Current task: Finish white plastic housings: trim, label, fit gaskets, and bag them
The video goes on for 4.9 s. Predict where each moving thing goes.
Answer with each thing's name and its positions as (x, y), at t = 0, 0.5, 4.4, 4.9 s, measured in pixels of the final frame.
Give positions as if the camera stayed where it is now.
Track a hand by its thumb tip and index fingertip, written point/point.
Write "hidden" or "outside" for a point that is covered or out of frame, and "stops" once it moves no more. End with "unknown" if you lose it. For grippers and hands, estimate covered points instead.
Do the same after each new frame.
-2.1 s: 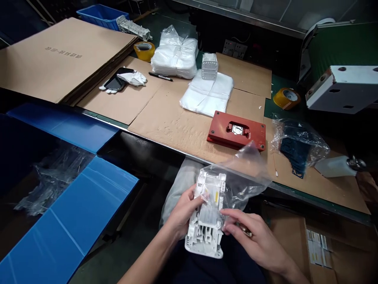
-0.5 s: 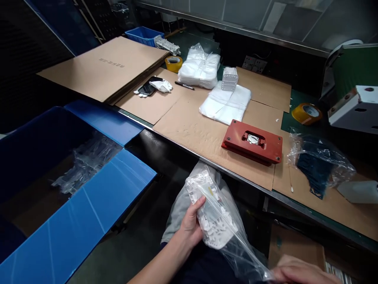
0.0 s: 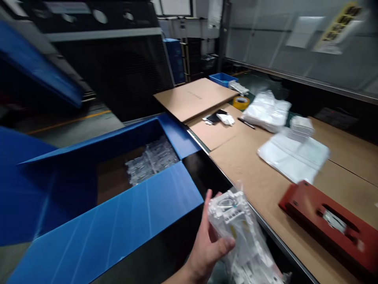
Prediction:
white plastic housing: (243, 241) (179, 180) hidden hidden
clear plastic bag: (247, 241) (194, 197) hidden hidden
cream-handled utility knife: hidden (240, 180) hidden outside
left hand: (233, 246)/(211, 197) (173, 187)/(185, 167) (289, 204)/(291, 192) (250, 210)/(287, 230)

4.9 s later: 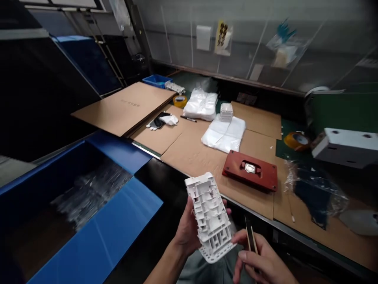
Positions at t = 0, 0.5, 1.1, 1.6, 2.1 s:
cream-handled utility knife: (251, 239) (244, 215) (243, 218) (242, 219) (243, 223)
white plastic housing: (209, 217) (216, 252) (221, 255) (223, 231) (224, 235)
left hand: (191, 195)/(219, 195) (200, 216)/(235, 233) (204, 220)/(240, 238) (223, 257)/(221, 216) (226, 265)/(224, 216)
right hand: (242, 249)/(234, 242) (232, 215)/(230, 207) (231, 219)/(230, 212) (232, 230)/(228, 213) (231, 240)/(228, 214)

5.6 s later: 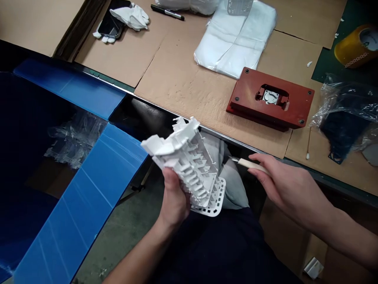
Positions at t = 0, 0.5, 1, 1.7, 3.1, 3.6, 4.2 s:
cream-handled utility knife: (248, 164) (246, 174) (239, 176) (242, 171) (237, 171) (238, 169) (236, 173)
white plastic housing: (188, 167) (205, 173) (218, 180) (216, 178) (173, 146) stops
left hand: (162, 157)/(190, 143) (181, 146)/(215, 149) (203, 152)/(229, 157) (199, 151)/(226, 154) (193, 155)/(163, 124) (193, 155)/(166, 125) (192, 153)/(162, 125)
right hand: (254, 170)/(250, 163) (257, 178)/(242, 170) (238, 246)/(212, 219) (238, 229)/(218, 207) (225, 178)/(229, 159) (225, 177)/(230, 156) (218, 188)/(228, 160)

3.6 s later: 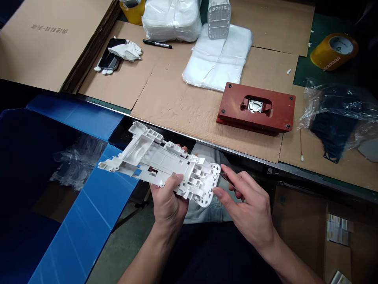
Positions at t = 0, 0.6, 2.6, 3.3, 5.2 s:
cream-handled utility knife: (228, 181) (226, 185) (271, 158) (246, 178) outside
white plastic housing: (162, 163) (161, 164) (208, 231) (213, 227) (217, 182)
left hand: (183, 171)/(157, 145) (182, 169)/(153, 145) (184, 176)/(231, 189) (193, 179)/(229, 191) (216, 175)/(214, 164)
right hand: (215, 190)/(221, 167) (209, 201)/(218, 172) (237, 195)/(229, 175) (231, 186)/(231, 181) outside

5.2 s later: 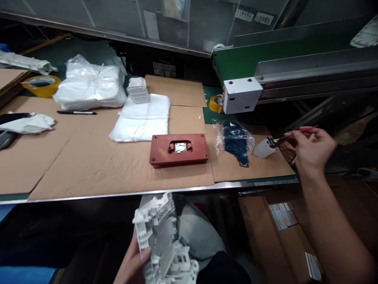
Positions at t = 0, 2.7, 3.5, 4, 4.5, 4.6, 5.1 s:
cream-handled utility knife: (292, 137) (314, 255) (221, 257) (221, 264) outside outside outside
white plastic housing: (162, 241) (204, 261) (199, 267) (194, 279) outside stops
silver label plate with yellow strips: (313, 266) (295, 232) (202, 249) (196, 259) outside stops
left hand: (153, 235)/(161, 218) (195, 245)/(206, 242) (182, 247)/(192, 230) (193, 268)/(184, 237) outside/(176, 256) stops
right hand: (294, 130)/(301, 131) (293, 224)/(294, 224) (206, 254)/(200, 237) (198, 273)/(194, 251) outside/(188, 280) outside/(188, 280) outside/(190, 282)

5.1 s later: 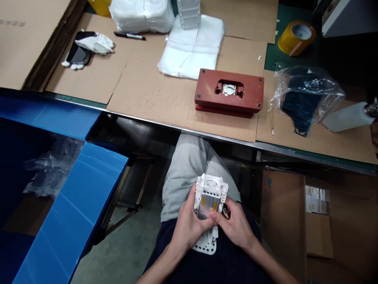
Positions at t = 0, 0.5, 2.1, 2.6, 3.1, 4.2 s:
cream-handled utility knife: (226, 211) (225, 213) (308, 107) (317, 124) hidden hidden
white plastic housing: (209, 211) (207, 214) (195, 161) (203, 143) (214, 122) (209, 149)
silver label plate with yellow strips: (209, 206) (207, 208) (187, 157) hidden hidden (199, 132)
dark blue gasket strip: hidden hidden hidden (306, 113) hidden (254, 132)
left hand: (217, 215)/(201, 180) (216, 214)/(200, 187) (197, 153)/(191, 150) unknown
right hand: (210, 210)/(210, 200) (211, 215)/(208, 200) (299, 98)/(302, 101) (311, 101)/(308, 106) unknown

